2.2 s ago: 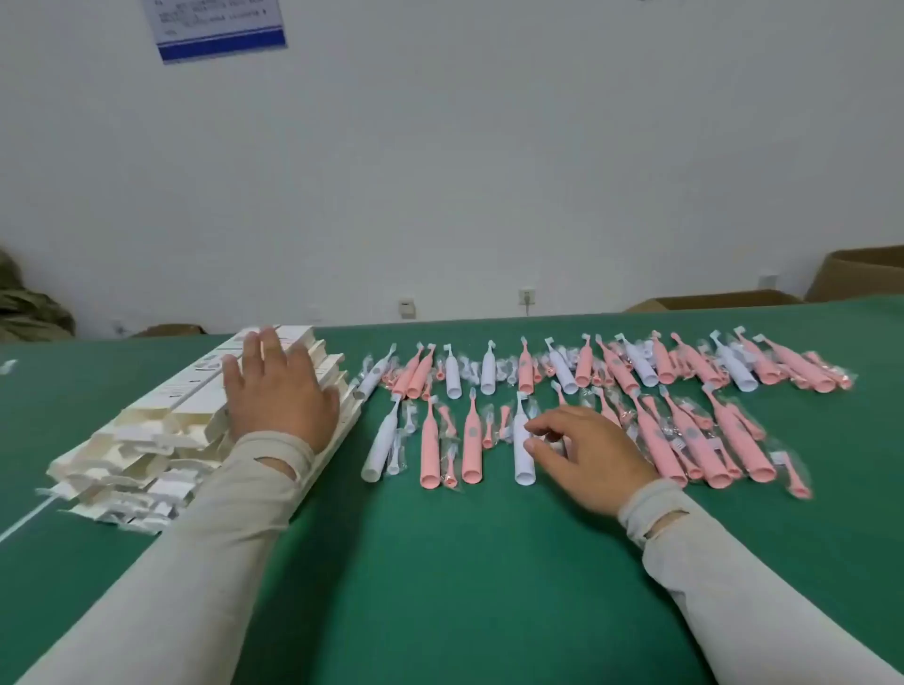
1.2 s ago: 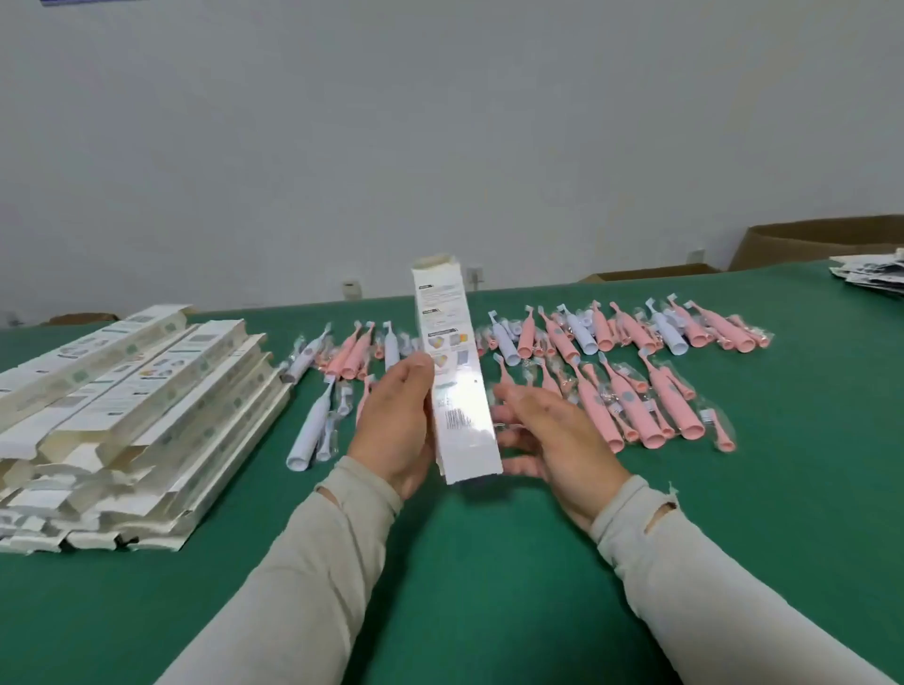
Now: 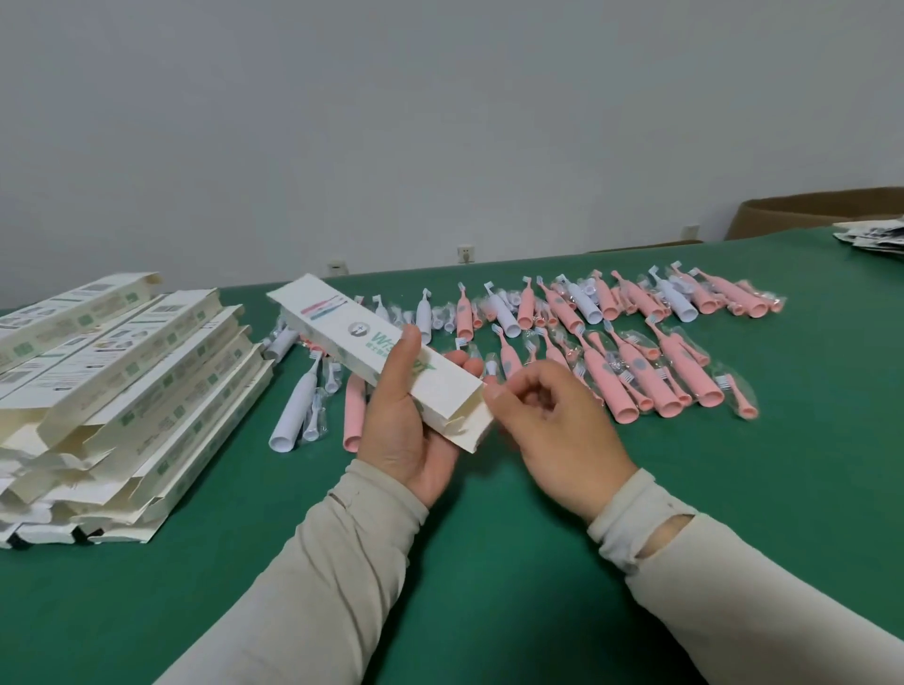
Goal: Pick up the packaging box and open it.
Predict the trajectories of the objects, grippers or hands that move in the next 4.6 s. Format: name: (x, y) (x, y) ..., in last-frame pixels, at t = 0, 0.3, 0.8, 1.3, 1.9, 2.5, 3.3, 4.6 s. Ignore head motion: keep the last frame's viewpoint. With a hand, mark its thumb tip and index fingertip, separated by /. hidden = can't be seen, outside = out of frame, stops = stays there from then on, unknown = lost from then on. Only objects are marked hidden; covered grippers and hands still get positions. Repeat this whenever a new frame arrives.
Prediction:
white toothbrush packaging box: (381, 359) (376, 359) (418, 344) (424, 352) (427, 347) (397, 318) (508, 344) (487, 377)
left hand: (424, 328)/(455, 349) (411, 325)/(436, 338) (484, 356)/(481, 347) (459, 342)/(466, 344) (466, 342)/(488, 347) (485, 356)/(473, 343) (481, 405)/(457, 343) (477, 412)/(442, 367)
right hand: (487, 382)/(495, 400) (456, 425)/(463, 420) (486, 389)/(496, 411) (496, 383)/(490, 371) (500, 383)/(492, 373) (525, 361)/(525, 356) (519, 355)/(518, 354) (582, 371)/(566, 312)

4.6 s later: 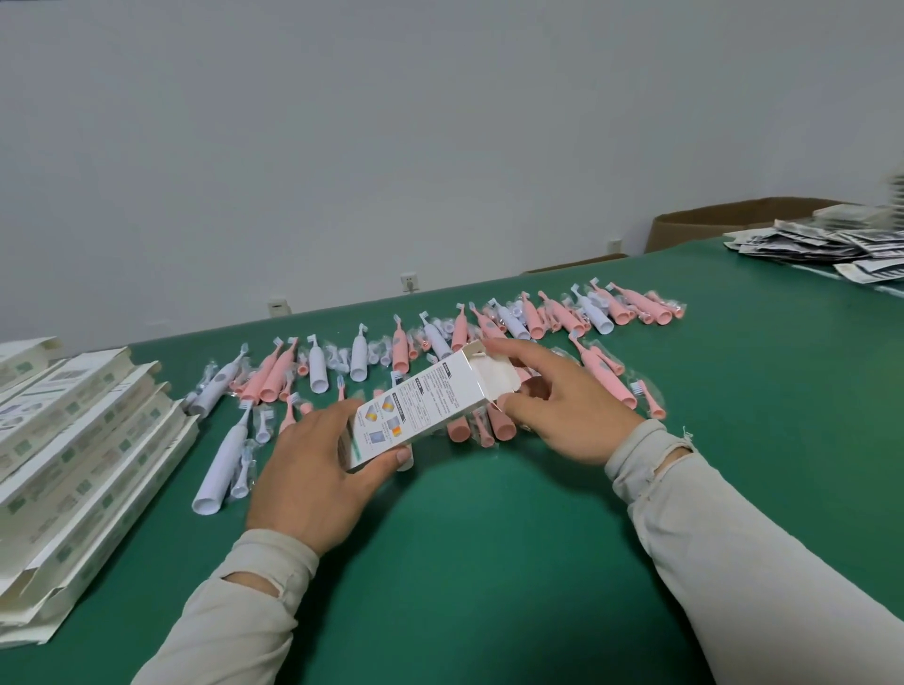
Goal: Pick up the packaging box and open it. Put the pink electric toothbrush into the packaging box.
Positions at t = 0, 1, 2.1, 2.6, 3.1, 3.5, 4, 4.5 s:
white toothbrush packaging box: (412, 410) (407, 405) (396, 410) (396, 408) stops
pink electric toothbrush: (602, 371) (599, 367) (547, 327) (548, 341) (501, 365) (494, 374) (472, 380) hidden
left hand: (404, 446)/(370, 405) (388, 440)/(344, 396) (385, 439)/(343, 394) (387, 438)/(342, 392) (385, 438)/(342, 393) (386, 438)/(341, 394) (377, 438)/(334, 398) (366, 447)/(338, 395)
right hand: (502, 394)/(480, 340) (612, 380)/(630, 384) (510, 344)/(515, 335) (510, 345)/(534, 340) (516, 346)/(495, 371) (504, 358)/(513, 357) (489, 373)/(476, 370) (471, 397)/(452, 382)

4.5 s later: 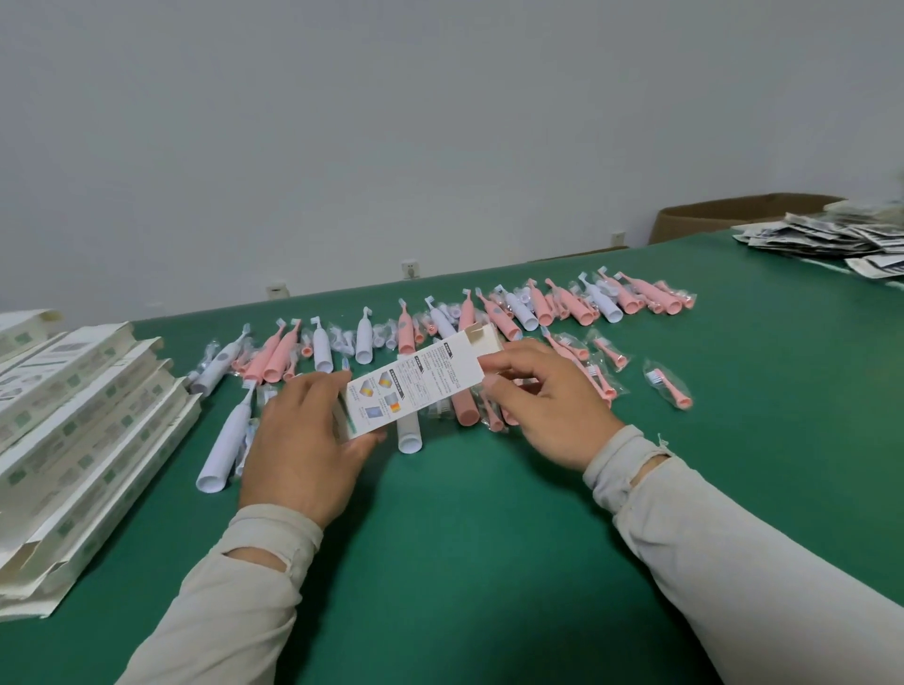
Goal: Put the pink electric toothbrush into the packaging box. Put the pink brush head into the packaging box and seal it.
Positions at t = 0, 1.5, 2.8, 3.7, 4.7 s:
white toothbrush packaging box: (403, 387) (423, 388) (415, 385) (426, 391) (422, 396)
wrapped pink brush head: (668, 386) (532, 347) hidden hidden hidden
wrapped pink brush head: (609, 349) (609, 349) (550, 320) hidden hidden
left hand: (376, 429)/(348, 375) (392, 424)/(367, 371) (381, 423)/(352, 373) (392, 426)/(365, 369) (392, 430)/(367, 375)
right hand: (485, 380)/(466, 365) (512, 339)/(524, 347) (552, 334)/(550, 296) (505, 344)/(518, 345) (518, 367)/(502, 335)

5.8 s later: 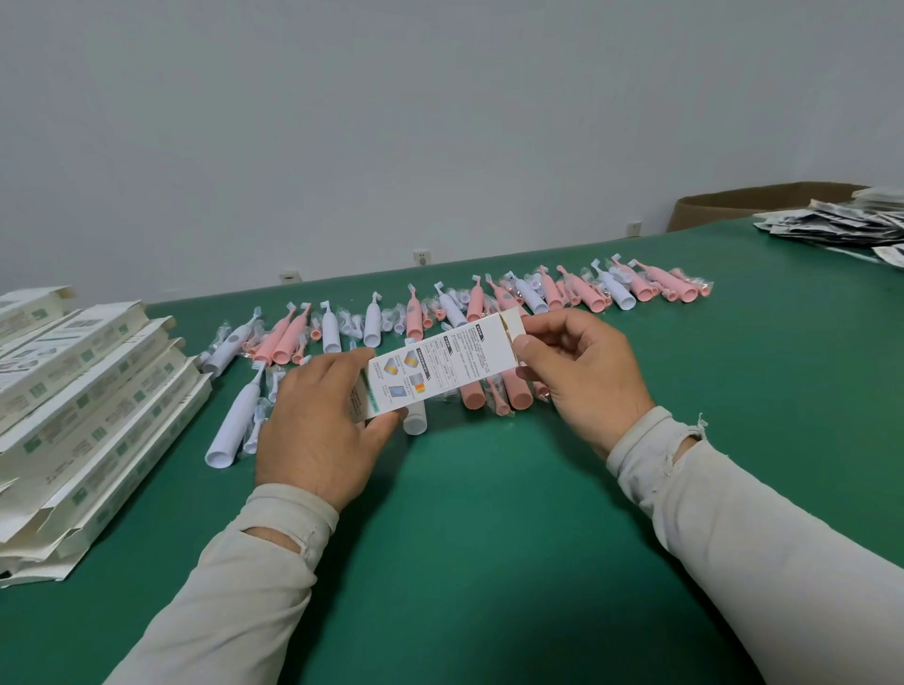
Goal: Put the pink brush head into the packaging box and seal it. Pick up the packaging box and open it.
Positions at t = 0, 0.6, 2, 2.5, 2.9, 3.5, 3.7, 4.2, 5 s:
white toothbrush packaging box: (431, 367) (461, 351) (862, 356) hidden hidden hidden (748, 374) stops
white toothbrush packaging box: (66, 354) (66, 354) (66, 354) (66, 354) (33, 361) (302, 253) (465, 253) (389, 370) (311, 336)
left hand: (392, 403)/(367, 346) (423, 419)/(399, 340) (489, 435)/(491, 412) (361, 399)/(361, 380) (43, 391)/outside (228, 297)/(245, 311) (421, 349)/(399, 335) (349, 335)/(415, 347) (330, 339)/(361, 349)
right hand: (515, 341)/(516, 329) (528, 331)/(548, 303) (787, 368)/(815, 358) (408, 384)/(407, 371) (427, 389)/(423, 381) (399, 369)/(396, 355) (427, 347)/(409, 344) (403, 378)/(359, 380) (378, 404)/(398, 387)

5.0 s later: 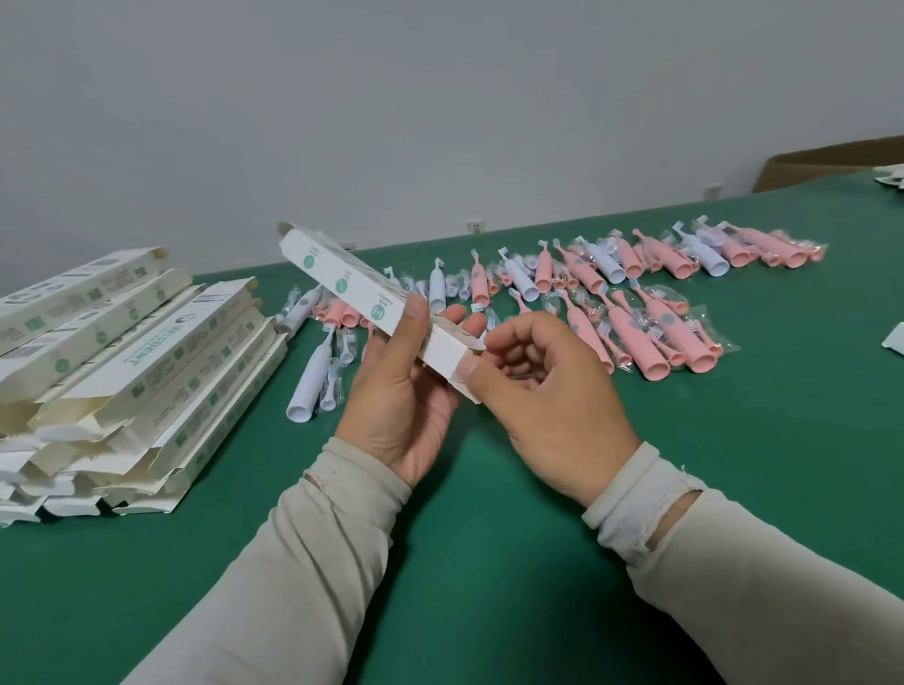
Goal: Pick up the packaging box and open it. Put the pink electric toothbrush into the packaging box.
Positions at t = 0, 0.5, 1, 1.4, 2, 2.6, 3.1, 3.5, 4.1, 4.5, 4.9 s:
white toothbrush packaging box: (379, 301) (383, 309) (385, 323) (400, 324) (482, 332) (460, 344) (483, 364) (460, 354) (471, 359) stops
pink electric toothbrush: (678, 332) (678, 332) (678, 332) (678, 332) (678, 332) (678, 332) (678, 332) (678, 332) (711, 337) (687, 330) (681, 320)
left hand: (414, 295)/(437, 311) (457, 311)/(471, 311) (413, 295)/(433, 290) (444, 300)/(452, 317) (445, 390)/(430, 308) (481, 377)/(453, 317) (505, 400)/(479, 325) (476, 385)/(445, 324) (503, 377)/(455, 326) (508, 379)/(459, 328) (501, 383)/(457, 328)
right hand: (461, 364)/(483, 348) (482, 356)/(496, 361) (487, 346)/(477, 336) (486, 348)/(503, 342) (550, 288)/(546, 289) (543, 323)/(529, 279) (555, 368)/(527, 291) (678, 301)/(667, 284) (700, 321)/(723, 331) (682, 313)/(707, 322) (673, 330)/(711, 320)

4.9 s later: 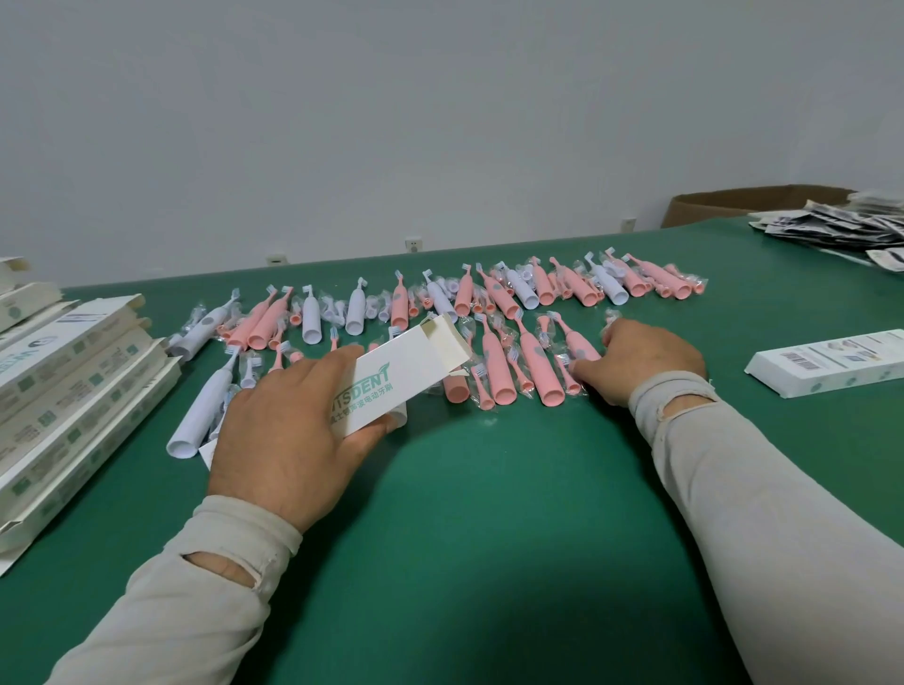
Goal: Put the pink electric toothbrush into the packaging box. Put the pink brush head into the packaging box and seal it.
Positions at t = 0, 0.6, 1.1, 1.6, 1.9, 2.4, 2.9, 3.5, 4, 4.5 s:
white toothbrush packaging box: (362, 390) (359, 389) (361, 392) (366, 390) (367, 393) (361, 387) (362, 386) (412, 373) (398, 351) (394, 363)
pink electric toothbrush: (581, 347) (584, 276) (541, 309) (536, 317) (500, 341) (476, 348) hidden hidden hidden hidden
wrapped pink brush head: (588, 369) (588, 369) (588, 369) (588, 369) (588, 369) (588, 369) (588, 369) (588, 369) (601, 341) (608, 324)
left hand: (400, 413)/(359, 355) (399, 410)/(359, 353) (401, 412)/(368, 349) (405, 413)/(372, 345) (406, 416)/(373, 347) (398, 406)/(364, 346) (396, 409)/(365, 348) (399, 429)/(358, 351) (372, 412)/(341, 359) (366, 408)/(342, 352)
right hand: (574, 357)/(607, 347) (585, 269)/(576, 294) (490, 313)/(496, 316) (494, 308)/(488, 326) (458, 334)/(438, 360) (526, 310)/(543, 306) (487, 337)/(484, 319) (468, 340)/(500, 309) (589, 279)/(600, 280) (608, 323)/(586, 297)

